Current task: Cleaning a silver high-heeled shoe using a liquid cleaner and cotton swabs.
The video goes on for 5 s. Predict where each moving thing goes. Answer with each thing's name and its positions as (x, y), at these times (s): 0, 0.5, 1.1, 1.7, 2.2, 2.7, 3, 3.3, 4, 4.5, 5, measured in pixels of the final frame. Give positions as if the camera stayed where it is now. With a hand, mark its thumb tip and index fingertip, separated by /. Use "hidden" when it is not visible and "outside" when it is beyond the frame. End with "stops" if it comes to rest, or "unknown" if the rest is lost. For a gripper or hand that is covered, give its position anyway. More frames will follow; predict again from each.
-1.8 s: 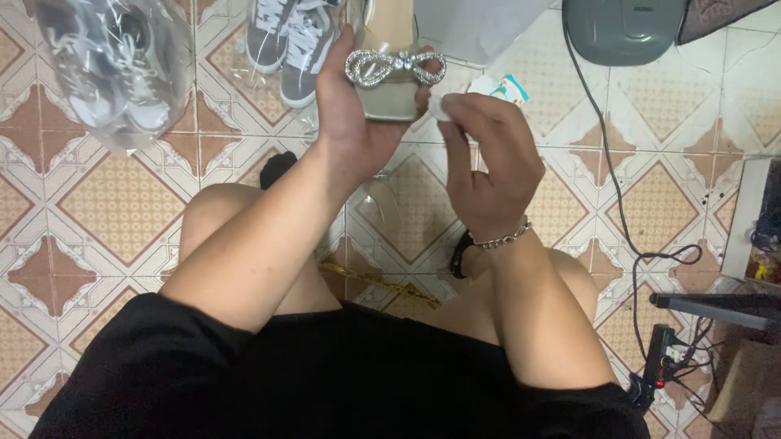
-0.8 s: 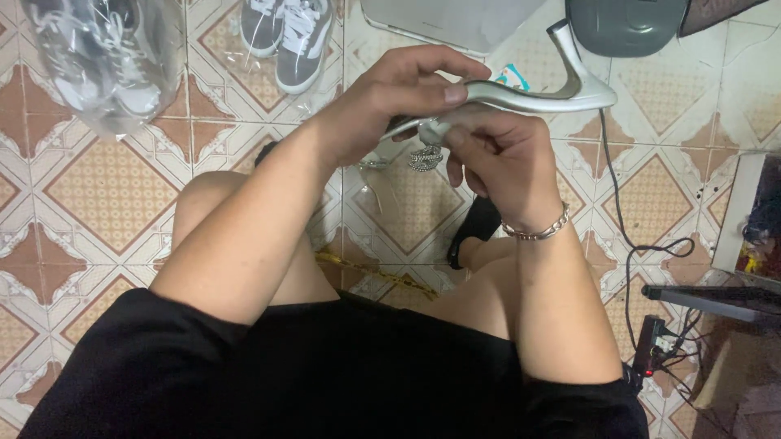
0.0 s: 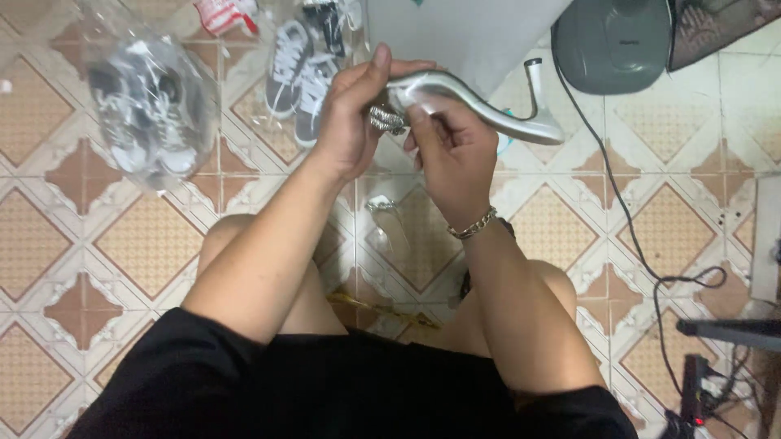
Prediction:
silver high-heeled shoe with rhinestone bow: (464, 98) (479, 99) (473, 109) (473, 111) (468, 105) (471, 111) (471, 114) (466, 116) (463, 114) (465, 119) (467, 120)
white cotton wad: (408, 100) (410, 103) (406, 119) (412, 128) (416, 129) (415, 128) (412, 131) (413, 139) (415, 135) (414, 141) (418, 135)
left hand: (378, 50)/(429, 70) (390, 63)/(433, 74) (399, 76)/(428, 97) (402, 81)/(434, 90) (405, 78)/(434, 89) (416, 87)/(440, 93) (413, 86)/(438, 93) (413, 91)/(435, 98) (406, 86)/(434, 93) (410, 90)/(437, 101) (415, 92)/(442, 102)
right hand: (416, 111)/(413, 104) (424, 114)/(413, 103) (419, 127)/(409, 116) (423, 132)/(408, 121) (430, 129)/(414, 119) (425, 131)/(414, 122) (428, 132)/(412, 125) (427, 139)/(413, 136) (434, 136)/(416, 131) (429, 139)/(410, 137) (434, 132)/(416, 132)

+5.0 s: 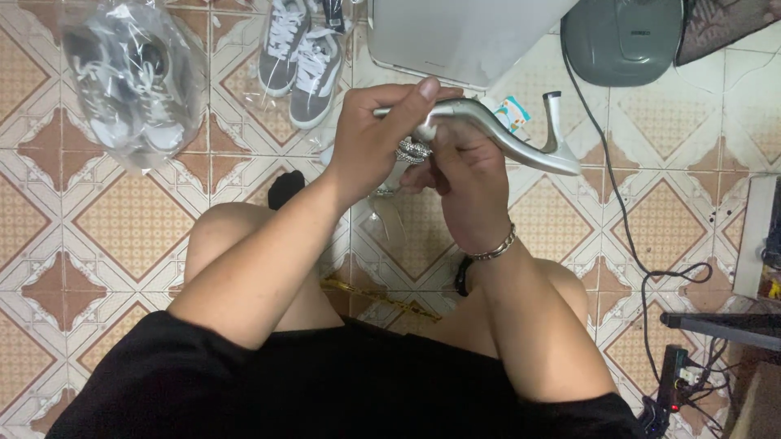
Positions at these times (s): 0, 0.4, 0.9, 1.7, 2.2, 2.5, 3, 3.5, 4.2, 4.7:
silver high-heeled shoe with rhinestone bow: (483, 121) (479, 123) (480, 123) (479, 126) (477, 132) (477, 127) (483, 130) (484, 132) (483, 136) (484, 141)
white cotton wad: (426, 132) (419, 144) (424, 138) (417, 145) (423, 152) (423, 144) (424, 150) (439, 145) (440, 151) (444, 156)
left hand: (429, 88)/(455, 98) (425, 90)/(451, 99) (425, 88)/(450, 103) (422, 93)/(446, 104) (429, 98)/(452, 111) (428, 96)/(449, 106) (430, 95)/(455, 108) (437, 108)/(455, 108) (439, 114)/(453, 110) (442, 121)/(456, 118)
right hand: (444, 130)/(424, 129) (434, 140)/(415, 139) (438, 139)/(422, 134) (430, 144)/(415, 141) (437, 145)/(417, 150) (433, 147)/(420, 142) (434, 147)/(418, 150) (455, 153)/(441, 135) (461, 153)/(437, 145) (461, 162)/(449, 152)

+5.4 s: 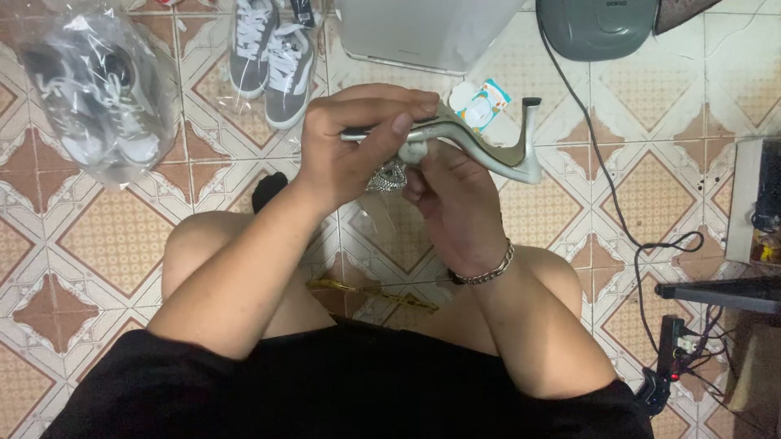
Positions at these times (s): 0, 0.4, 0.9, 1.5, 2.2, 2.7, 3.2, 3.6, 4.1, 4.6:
silver high-heeled shoe with rhinestone bow: (454, 133) (459, 132) (459, 128) (428, 75) (419, 47) (457, 66) (471, 62) (478, 93) (475, 109) (479, 118)
white cotton wad: (412, 151) (429, 152) (444, 150) (471, 140) (496, 100) (470, 102) (473, 110) (431, 119) (421, 132) (427, 136)
left hand: (410, 116)/(425, 112) (420, 124)/(433, 111) (417, 125)/(430, 111) (340, 56)/(384, 69) (321, 56)/(367, 43) (351, 80)/(410, 65) (362, 104)/(405, 55) (381, 121)/(422, 80) (394, 117)/(428, 88) (396, 128)/(427, 99)
right hand: (434, 150)/(414, 151) (440, 156)/(415, 139) (456, 149)/(438, 143) (478, 144)/(464, 137) (523, 109)/(507, 94) (468, 119)/(487, 92) (469, 121)/(476, 100) (440, 135)/(447, 115) (431, 144)/(424, 131) (441, 143)/(420, 132)

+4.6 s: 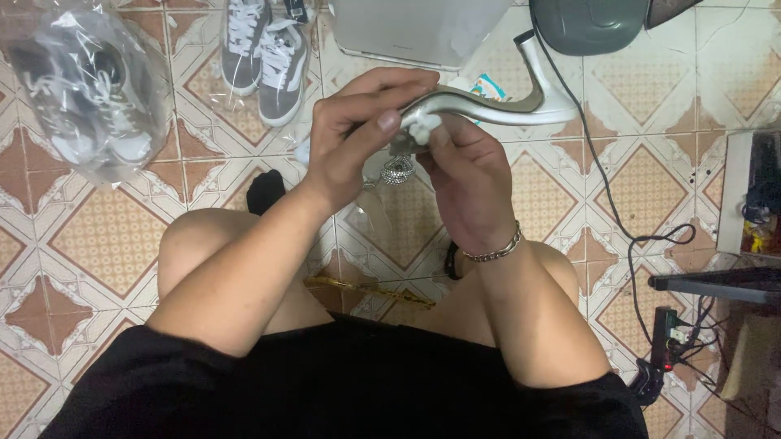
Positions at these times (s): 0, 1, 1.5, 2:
silver high-heeled shoe with rhinestone bow: (476, 107) (474, 111) (474, 106) (452, 74)
white cotton wad: (423, 127) (443, 133) (447, 130) (436, 111)
left hand: (393, 117)/(424, 89) (388, 125)/(421, 91) (385, 113)/(422, 91) (361, 97)/(391, 72)
right hand: (438, 134)/(417, 123) (462, 139)/(440, 139) (461, 131)/(439, 131) (448, 126)/(444, 105)

